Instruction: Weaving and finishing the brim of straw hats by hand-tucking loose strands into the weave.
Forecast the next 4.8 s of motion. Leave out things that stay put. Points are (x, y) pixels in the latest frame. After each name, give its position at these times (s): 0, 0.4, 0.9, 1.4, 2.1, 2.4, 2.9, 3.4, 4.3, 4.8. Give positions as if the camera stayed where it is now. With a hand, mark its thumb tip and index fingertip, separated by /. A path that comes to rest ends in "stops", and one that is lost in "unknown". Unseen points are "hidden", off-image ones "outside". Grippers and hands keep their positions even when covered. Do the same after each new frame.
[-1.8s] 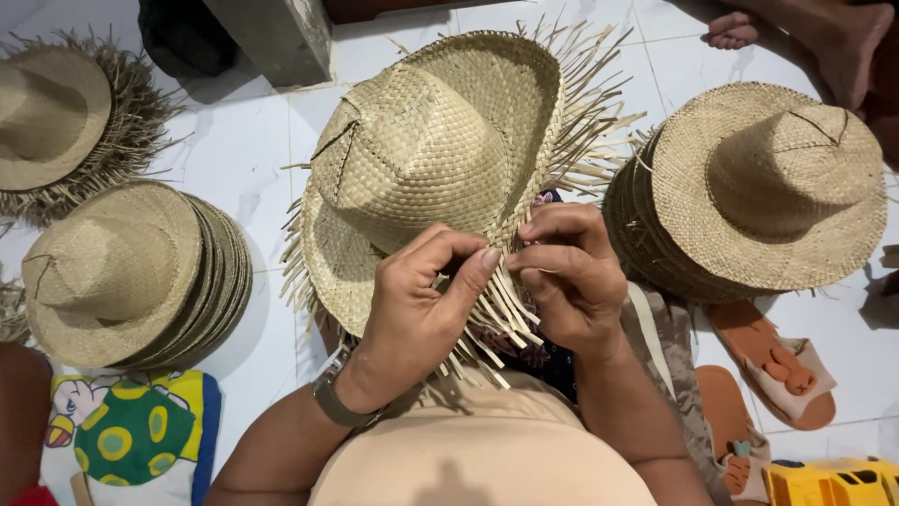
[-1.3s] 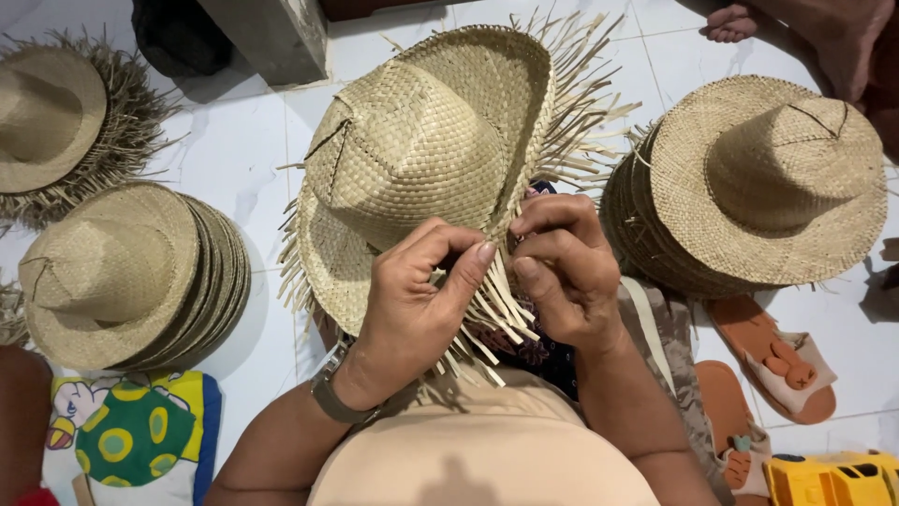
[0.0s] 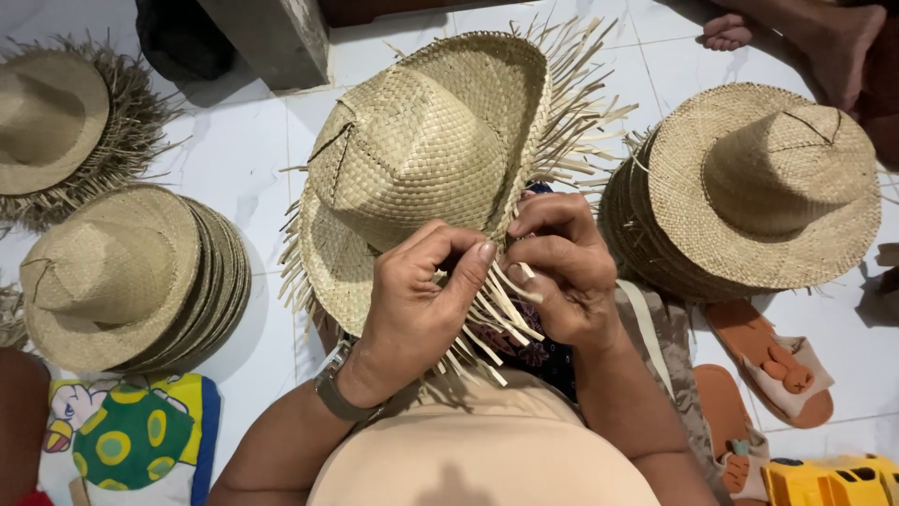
left hand: (487, 243)/(496, 258) (485, 228)/(486, 244) (509, 225)/(502, 243) (515, 259)/(527, 222) (494, 274)/(506, 253) (502, 268)/(511, 256) (505, 258)/(510, 259) (501, 255)/(506, 255) (486, 265)/(491, 259) (484, 261)/(489, 258)
right hand: (515, 270)/(504, 264) (506, 267)/(503, 257) (512, 281)/(540, 217) (544, 275)/(559, 213) (541, 279)/(552, 258) (529, 275)/(535, 267) (523, 281)/(520, 275) (525, 285)/(522, 283) (513, 282)/(512, 272) (509, 277)/(505, 272)

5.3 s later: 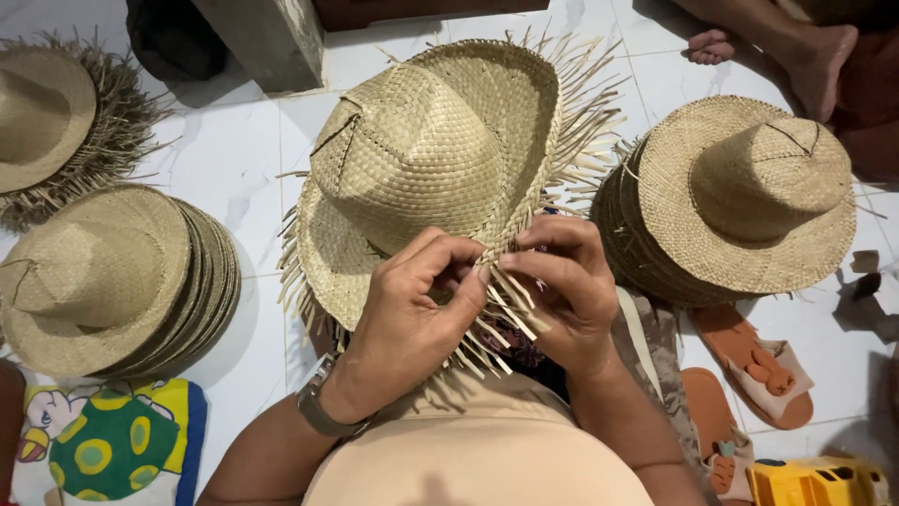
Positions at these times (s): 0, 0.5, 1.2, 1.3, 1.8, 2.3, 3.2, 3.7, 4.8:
left hand: (481, 281)/(488, 258) (486, 271)/(488, 269) (486, 287)/(491, 267) (485, 288)/(488, 272) (481, 277)/(479, 273) (485, 275)/(487, 270) (463, 287)/(474, 262) (467, 275)/(472, 268) (464, 279)/(465, 267)
right hand: (503, 285)/(505, 264) (507, 296)/(504, 289) (508, 281)/(517, 275) (512, 277)/(522, 266) (505, 307)/(498, 293) (503, 300)/(496, 296) (485, 297)/(487, 286) stops

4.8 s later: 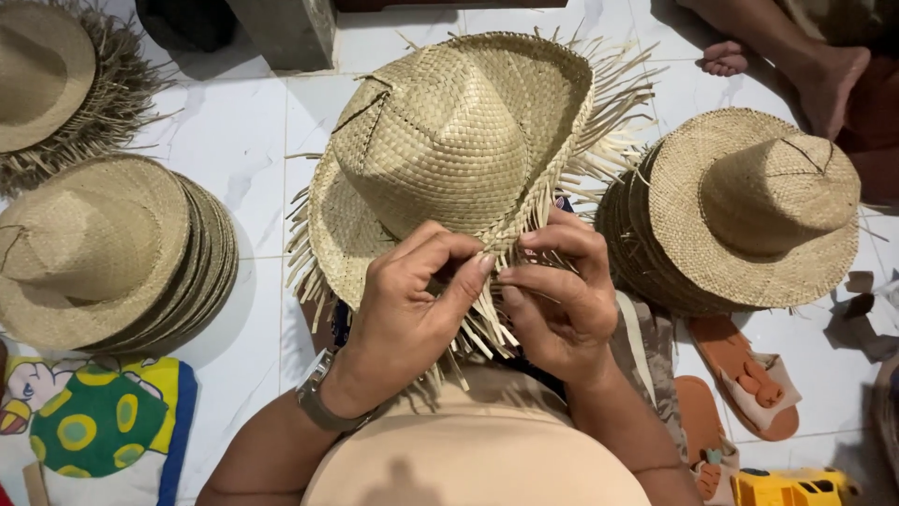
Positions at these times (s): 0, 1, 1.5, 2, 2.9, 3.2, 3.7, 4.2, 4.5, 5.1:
straw hat with fringed brim: (447, 167) (452, 164) (459, 147) (444, 154) (438, 176) (440, 170) (390, 166) (476, 148) (475, 157) (476, 167)
left hand: (487, 268)/(488, 255) (504, 242)/(504, 234) (502, 228)/(510, 220) (446, 269)/(439, 242) (411, 368)/(439, 310) (513, 260)/(509, 208) (455, 240)/(459, 226) (556, 265)/(574, 232) (538, 247)/(538, 241) (515, 257)/(520, 235)
right hand: (504, 293)/(507, 281) (490, 298)/(496, 281) (536, 212)/(525, 188) (549, 179)/(546, 145) (557, 184)/(552, 132) (594, 226)/(603, 212) (477, 236)/(479, 220) (573, 268)/(590, 259) (561, 254)/(574, 238) (513, 264)/(529, 241)

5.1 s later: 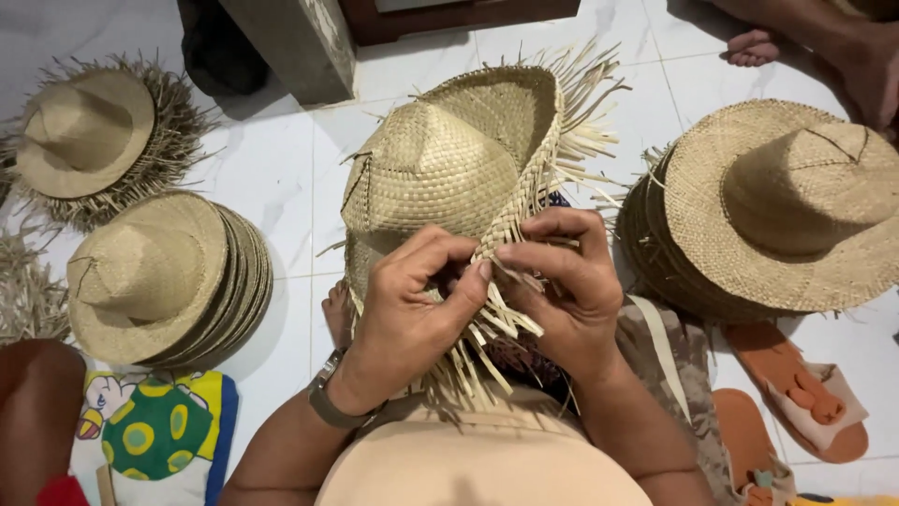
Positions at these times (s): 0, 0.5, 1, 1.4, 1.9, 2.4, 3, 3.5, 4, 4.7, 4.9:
straw hat with fringed brim: (447, 190) (441, 190) (436, 193) (431, 192) (429, 191) (428, 194) (425, 194) stops
left hand: (488, 276)/(493, 254) (483, 258)/(493, 258) (483, 248)/(488, 260) (475, 238)/(481, 258) (473, 237)/(480, 260) (464, 258)/(470, 259) (462, 251)/(471, 261) (462, 243)/(475, 261) (461, 242)/(470, 257) (452, 256)/(460, 265) (453, 253)/(462, 264)
right hand: (495, 282)/(505, 258) (496, 265)/(497, 245) (504, 267)/(496, 256) (503, 258)/(490, 263) (503, 255)/(495, 270) (482, 269)/(483, 253) (478, 272)/(476, 258) (490, 258)/(478, 263) (489, 264)/(486, 269) (476, 276)/(466, 271) (480, 274)/(468, 275)

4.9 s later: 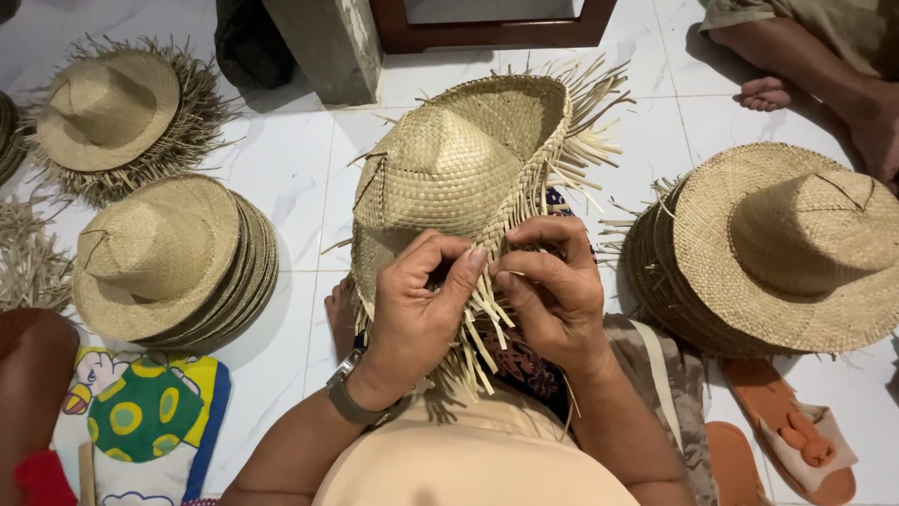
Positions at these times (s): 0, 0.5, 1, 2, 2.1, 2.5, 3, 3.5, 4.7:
straw hat with fringed brim: (454, 191) (452, 190) (450, 188) (439, 189) (438, 189) (431, 191) (431, 193) (431, 190) (425, 194)
left hand: (483, 250)/(490, 263) (483, 249)/(489, 264) (471, 261)/(477, 260) (459, 254)/(471, 263) (460, 267)/(466, 264) (454, 269)/(466, 263) (451, 247)/(464, 263) (456, 269)/(464, 262) (448, 276)/(453, 270)
right hand: (505, 274)/(493, 274) (505, 271)/(498, 278) (487, 276)/(487, 264) (477, 282)/(489, 294) (487, 282)/(496, 290) (473, 271)/(467, 261) (475, 272)/(473, 279) (485, 260)/(499, 274) (465, 283)/(471, 288)

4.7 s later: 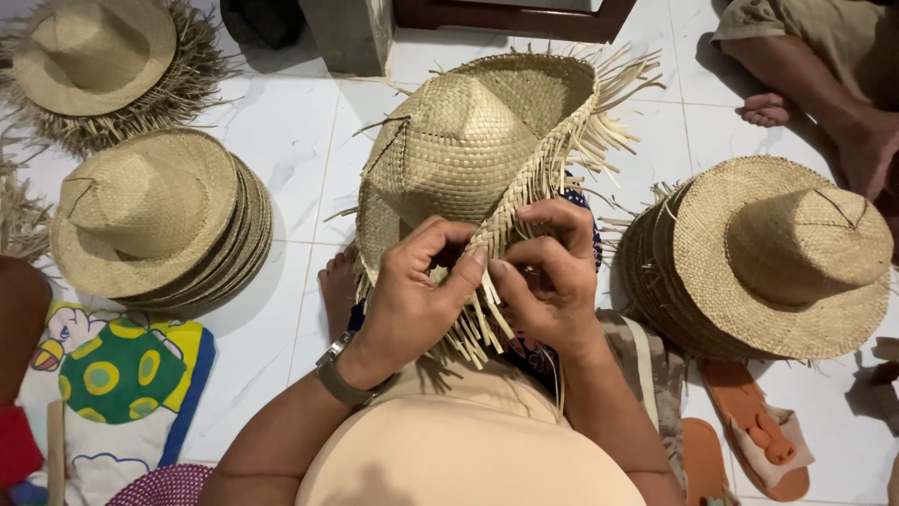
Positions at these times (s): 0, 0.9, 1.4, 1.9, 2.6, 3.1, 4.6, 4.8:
left hand: (484, 251)/(489, 247) (474, 253)/(482, 245) (482, 245)/(491, 255) (485, 242)/(492, 254) (485, 252)/(488, 249) (485, 254)/(490, 248) (491, 231)/(498, 243) (503, 226)/(503, 245)
right hand: (496, 261)/(501, 267) (512, 264)/(493, 269) (504, 263)/(496, 263) (509, 260)/(495, 260) (495, 267)/(493, 263) (492, 271)/(491, 264) (509, 277)/(506, 267) (502, 275)/(501, 269)

